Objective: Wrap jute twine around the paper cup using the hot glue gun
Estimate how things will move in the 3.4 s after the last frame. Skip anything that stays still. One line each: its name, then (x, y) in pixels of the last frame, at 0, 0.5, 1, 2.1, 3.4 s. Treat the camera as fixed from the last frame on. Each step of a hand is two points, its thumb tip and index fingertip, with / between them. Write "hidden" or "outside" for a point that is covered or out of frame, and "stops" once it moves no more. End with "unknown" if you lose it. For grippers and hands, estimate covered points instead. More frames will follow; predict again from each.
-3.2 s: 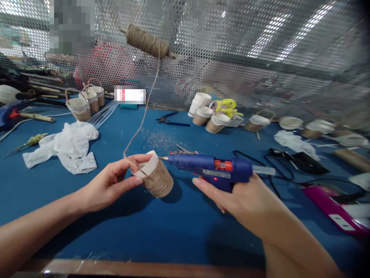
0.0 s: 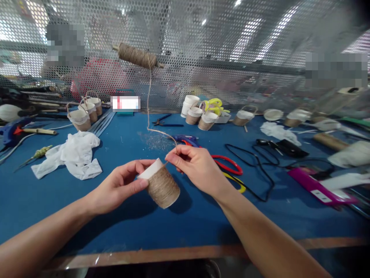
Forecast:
strand of jute twine: (149, 126) (149, 126) (150, 125) (145, 122) (141, 117)
left hand: (149, 179)/(143, 183) (149, 183)/(144, 186) (148, 184)/(142, 187) (158, 185)/(155, 183) (151, 178)/(147, 184)
right hand: (164, 155)/(168, 162) (163, 158)/(167, 164) (164, 156)/(165, 163) (158, 165)/(160, 168) (187, 137)/(188, 135)

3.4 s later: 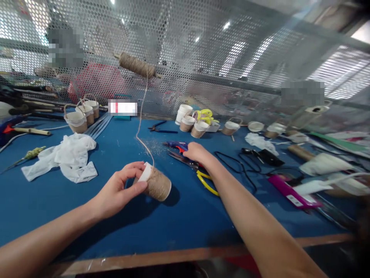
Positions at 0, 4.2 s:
twine-wrapped paper cup: (156, 182) (150, 175)
blue hot glue gun: (181, 148) (188, 168)
left hand: (147, 182)/(143, 187) (141, 177)/(140, 181)
right hand: (181, 144)/(182, 142) (178, 176)/(200, 199)

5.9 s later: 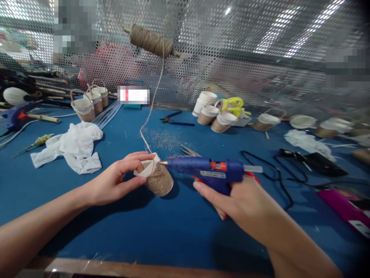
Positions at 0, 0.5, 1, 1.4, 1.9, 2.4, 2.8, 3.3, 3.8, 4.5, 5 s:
twine-wrapped paper cup: (157, 175) (157, 175) (156, 176) (157, 175) (157, 178) (157, 180) (158, 182) (163, 190) (166, 192) (168, 187) (166, 181)
blue hot glue gun: (209, 171) (209, 179) (208, 175) (207, 167) (203, 140) (191, 141) (194, 143) (198, 146) stops
strand of jute twine: (150, 114) (148, 114) (147, 113) (149, 110) (149, 111) (148, 110) (141, 117) (157, 113) (160, 111) (163, 107) (164, 110)
left hand: (146, 178)/(142, 183) (147, 177)/(144, 182) (146, 177)/(144, 182) (146, 178)/(143, 181) (147, 177)/(142, 183) (149, 179)/(143, 183) (149, 180)/(143, 184) (149, 185)/(142, 191) (149, 191)/(141, 195) (150, 192)/(149, 193) (153, 189)/(154, 179)
right hand: (194, 180)/(203, 198) (194, 184)/(191, 194) (193, 183)/(209, 208) (191, 177)/(217, 201) (196, 146)/(198, 149) (184, 135)/(187, 138) (152, 153)/(154, 156) (169, 155)/(172, 159) (169, 161)/(173, 164) (171, 156)/(173, 166) (171, 159)/(172, 163)

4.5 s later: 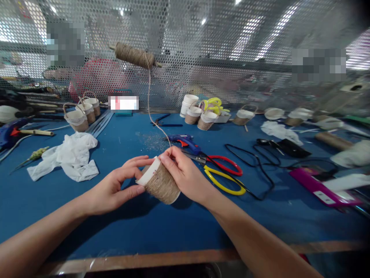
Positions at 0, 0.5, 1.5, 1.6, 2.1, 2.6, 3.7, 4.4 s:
twine-wrapped paper cup: (160, 181) (159, 177) (147, 180) (147, 180) (153, 182) (152, 182) (152, 176) (151, 176)
blue hot glue gun: (187, 144) (187, 144) (187, 144) (187, 144) (187, 144) (184, 132) (194, 180) (191, 183)
strand of jute twine: (149, 113) (151, 115) (147, 118) (147, 118) (141, 117) (140, 117) stops
left hand: (145, 188)/(145, 189) (148, 185)/(148, 177) (149, 177)/(148, 181) (149, 177)/(148, 183) (146, 181)/(145, 187) (146, 180)/(143, 189) (144, 178)/(152, 179) (144, 177)/(150, 182)
right hand: (161, 154)/(164, 163) (161, 157)/(162, 161) (150, 169)/(152, 172) (150, 169)/(151, 173) (188, 134)/(188, 132) (184, 140)/(186, 135) (182, 189)/(184, 195) (181, 187)/(185, 197)

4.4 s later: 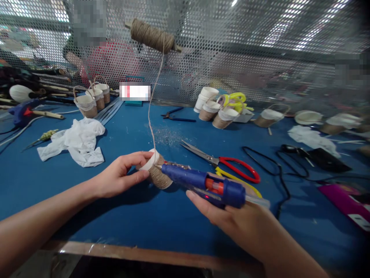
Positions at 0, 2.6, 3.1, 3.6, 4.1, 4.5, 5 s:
blue hot glue gun: (205, 186) hidden hidden hidden (210, 172) (210, 171) (210, 167)
left hand: (150, 172)/(155, 177) (148, 175)/(149, 183) (148, 176)/(144, 184) (149, 175)/(150, 181) (148, 177)/(143, 184) stops

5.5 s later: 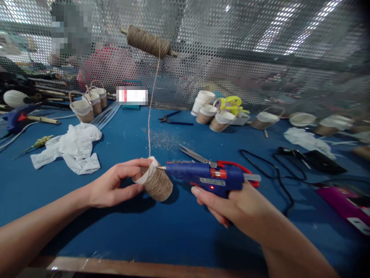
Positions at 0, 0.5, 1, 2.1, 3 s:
blue hot glue gun: (208, 177) (208, 182) (205, 173) (205, 189) (200, 166)
right hand: (190, 187)/(208, 209) (188, 192)/(197, 202) (189, 184)/(201, 200) (187, 200)/(199, 209) (187, 175)/(197, 190)

